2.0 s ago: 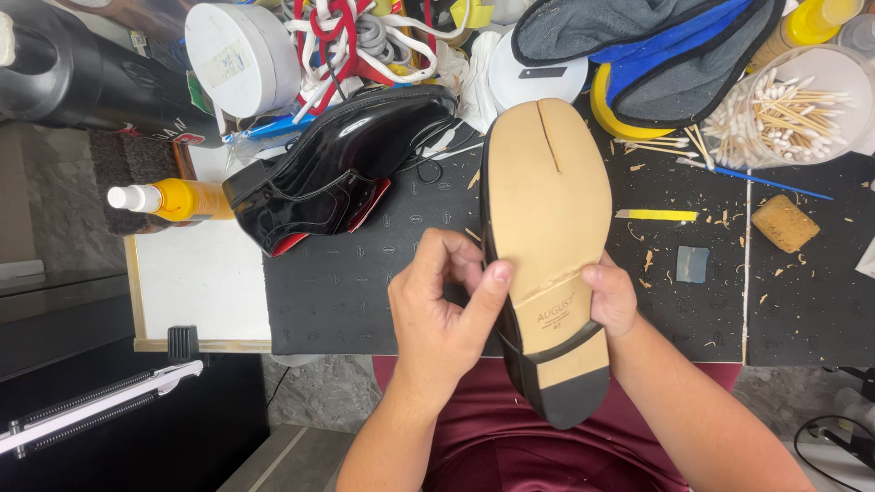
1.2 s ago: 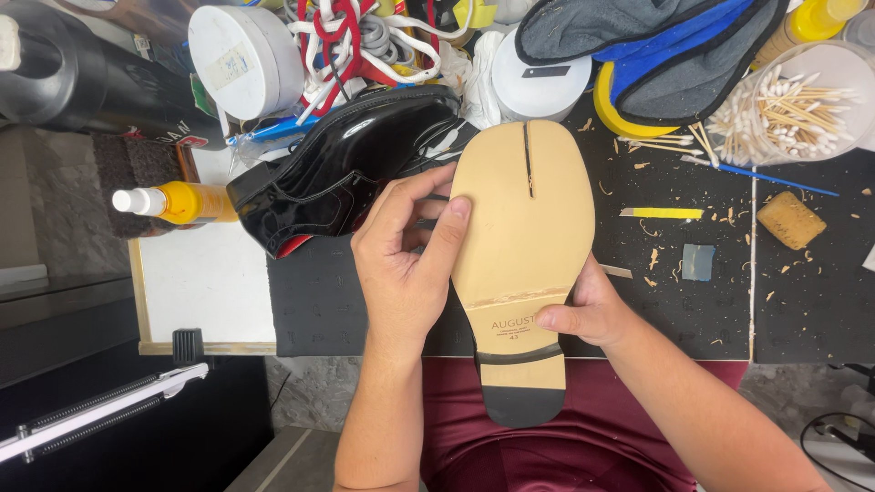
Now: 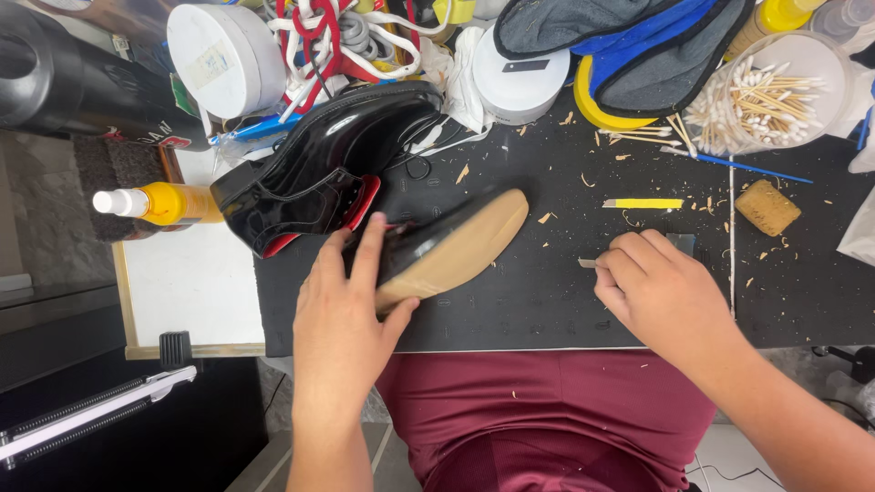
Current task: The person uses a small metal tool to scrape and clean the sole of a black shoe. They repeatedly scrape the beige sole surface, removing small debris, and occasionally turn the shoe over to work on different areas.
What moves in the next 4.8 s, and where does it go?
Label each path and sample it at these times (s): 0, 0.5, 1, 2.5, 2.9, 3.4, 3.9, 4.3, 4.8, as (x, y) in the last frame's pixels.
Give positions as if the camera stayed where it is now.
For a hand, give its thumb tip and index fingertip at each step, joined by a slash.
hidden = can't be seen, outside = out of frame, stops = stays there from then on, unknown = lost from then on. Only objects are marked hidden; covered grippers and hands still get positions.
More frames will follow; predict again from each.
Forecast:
black shoe with beige sole: (424, 264) (428, 269) (437, 258) (429, 244) stops
small metal scraper blade: (591, 262) (585, 262) (593, 260) (531, 201) (526, 198) (526, 194) (518, 203) (527, 191) (513, 196)
left hand: (412, 305)/(374, 217) (442, 304)/(420, 225) (438, 274)/(420, 200) (450, 239)/(422, 190) (453, 247)/(418, 198) stops
right hand: (604, 277)/(612, 272) (595, 280)/(603, 266) (600, 285)/(609, 266) (538, 218)/(542, 201) (538, 213)/(536, 195) (538, 209)/(534, 197) (530, 218)/(527, 207) (537, 209)/(537, 193) (522, 209)/(523, 199)

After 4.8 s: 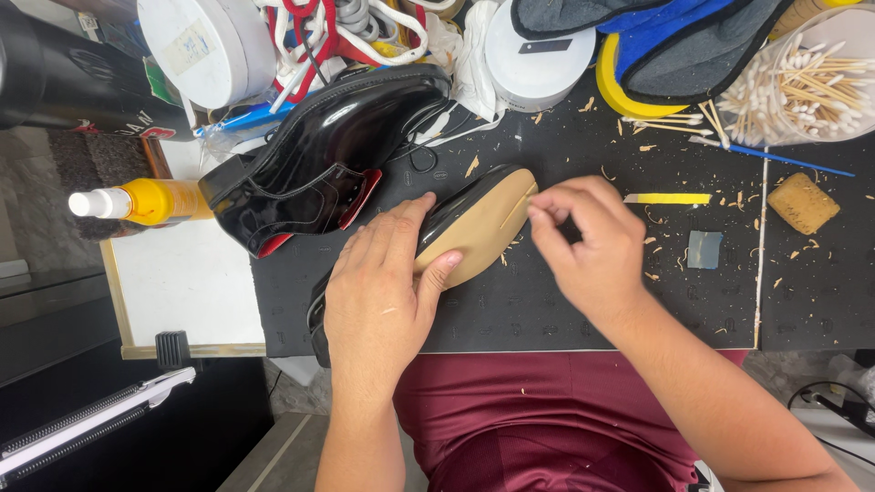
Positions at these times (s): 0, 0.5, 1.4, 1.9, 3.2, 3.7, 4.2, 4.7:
small metal scraper blade: (530, 200) (534, 196) (520, 195) (523, 208) (509, 222) (531, 197) (520, 206) (518, 213)
left hand: (466, 252)/(424, 196) (466, 254)/(426, 195) (458, 234)/(420, 181) (459, 235)/(421, 182) (458, 236)/(419, 183) (462, 246)/(424, 190) (465, 251)/(426, 193) (467, 251)/(428, 193)
right hand: (537, 207)/(538, 198) (541, 205)/(543, 193) (525, 201)/(526, 195) (532, 204)/(544, 197) (521, 209)/(530, 200) (544, 202)/(541, 186) (532, 210)/(528, 199) (528, 221)/(525, 209)

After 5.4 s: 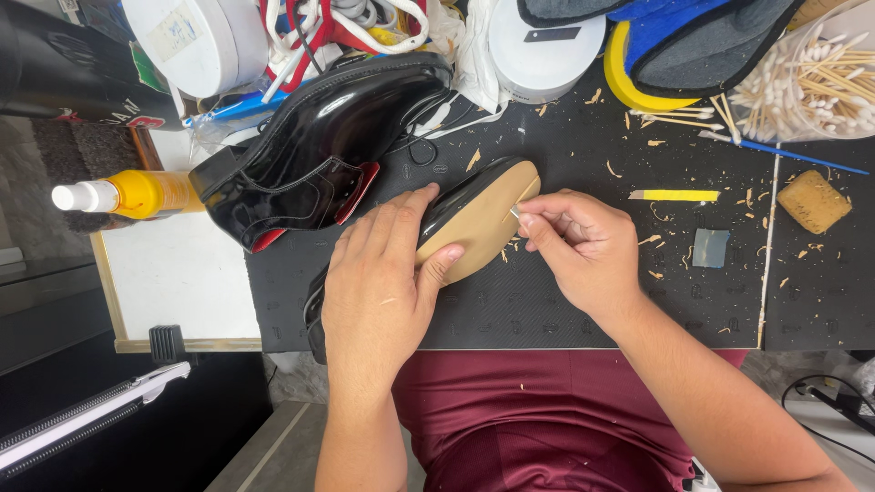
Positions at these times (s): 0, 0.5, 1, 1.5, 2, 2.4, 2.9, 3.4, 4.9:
small metal scraper blade: (515, 213) (520, 209) (513, 215) (510, 218) (507, 223) (511, 216) (513, 218) (550, 176) (546, 180)
right hand: (527, 220)/(521, 207) (530, 215)/(523, 205) (522, 224)/(518, 212) (520, 229)/(515, 216) (521, 233)/(514, 222) (522, 226)/(516, 213) (529, 228)/(519, 220) (562, 186)/(559, 172) (556, 186)/(552, 173)

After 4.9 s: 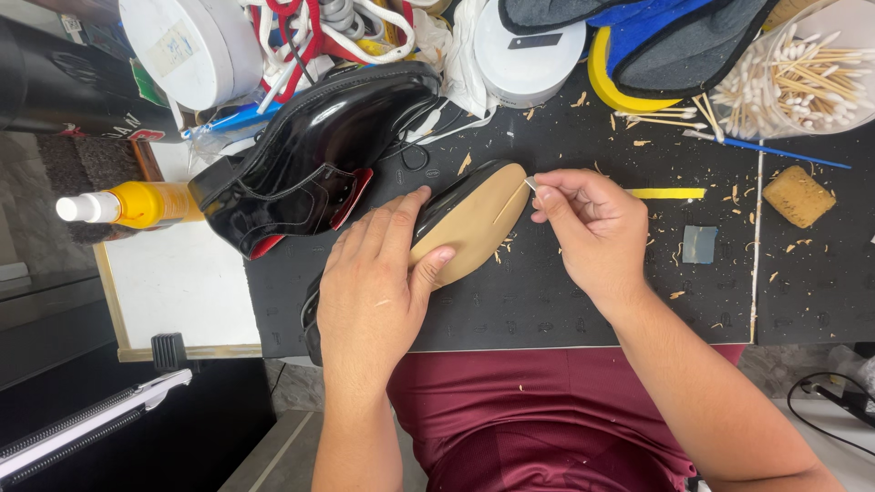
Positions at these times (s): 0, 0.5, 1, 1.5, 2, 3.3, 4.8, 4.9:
black shoe with beige sole: (427, 245) (425, 245) (426, 246) (427, 246) (428, 246) (427, 247) (416, 269) (411, 272)
small metal scraper blade: (532, 184) (514, 206) (527, 191) (520, 201) (508, 215) (509, 213) (532, 256) (526, 249)
left hand: (459, 249)/(418, 188) (457, 248)/(418, 188) (461, 250)/(418, 191) (460, 251)/(419, 191) (460, 250)/(419, 190) (461, 251)/(420, 190) (423, 225)/(423, 211) (413, 227)/(402, 191)
right hand: (542, 190)/(537, 178) (529, 208)/(522, 198) (537, 196)/(533, 185) (531, 206)/(525, 194) (520, 219)/(512, 208) (518, 222)/(512, 212) (536, 262)/(539, 260) (531, 254)/(531, 254)

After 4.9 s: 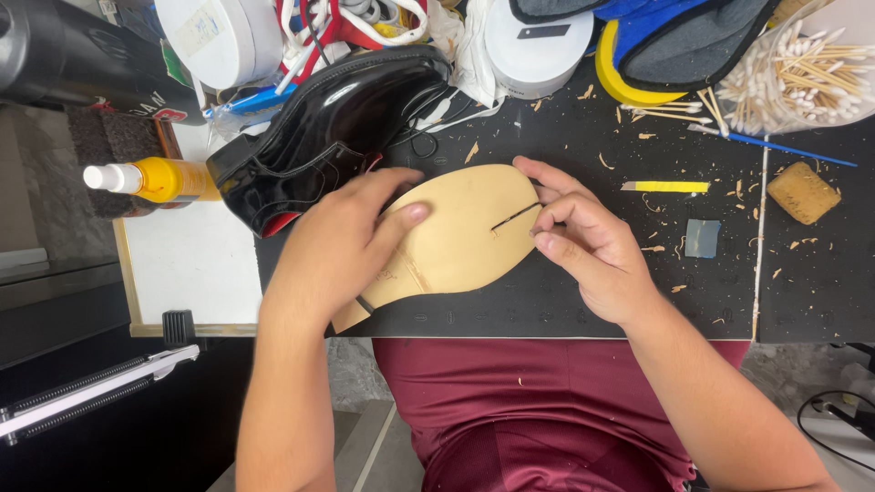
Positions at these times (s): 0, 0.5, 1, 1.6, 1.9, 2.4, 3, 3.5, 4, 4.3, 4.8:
black shoe with beige sole: (421, 250) (428, 268) (556, 163) (524, 127) (518, 120) (509, 123) (513, 137) (506, 136) stops
small metal scraper blade: (535, 232) (552, 235) (611, 266) (570, 224) (559, 223) (569, 210) (535, 243) (528, 240) (526, 239) (521, 247) (525, 238)
left hand: (425, 205)/(416, 173) (374, 331)/(298, 254) (518, 138)/(483, 6) (526, 221)/(439, 145) (530, 246)/(527, 236) (504, 199)/(438, 128) (515, 184)/(416, 88) (507, 183)/(425, 81) stops
right hand: (540, 238)/(540, 238) (560, 241)/(559, 241) (623, 269)/(616, 262) (583, 233)/(579, 228) (566, 227)/(568, 223) (572, 220)/(574, 215) (543, 251)/(546, 237) (537, 244)/(536, 234) (538, 244)/(533, 236) (532, 250)/(530, 242) (539, 238)/(534, 234)

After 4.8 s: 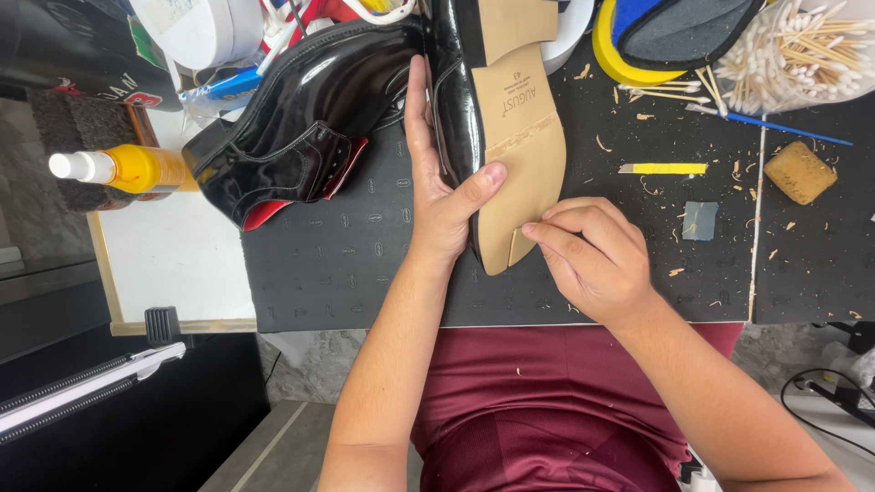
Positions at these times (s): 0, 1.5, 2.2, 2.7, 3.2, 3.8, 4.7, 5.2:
small metal scraper blade: (521, 230) (521, 235) (521, 239) (518, 250) (515, 245) (518, 245) (514, 250) (514, 254)
right hand: (535, 230)/(530, 225) (527, 241)/(527, 233) (527, 244)/(526, 233) (527, 253)/(527, 245) (522, 250)/(523, 243) (525, 247)/(525, 240) (523, 257)/(522, 245) (521, 261)/(519, 251)

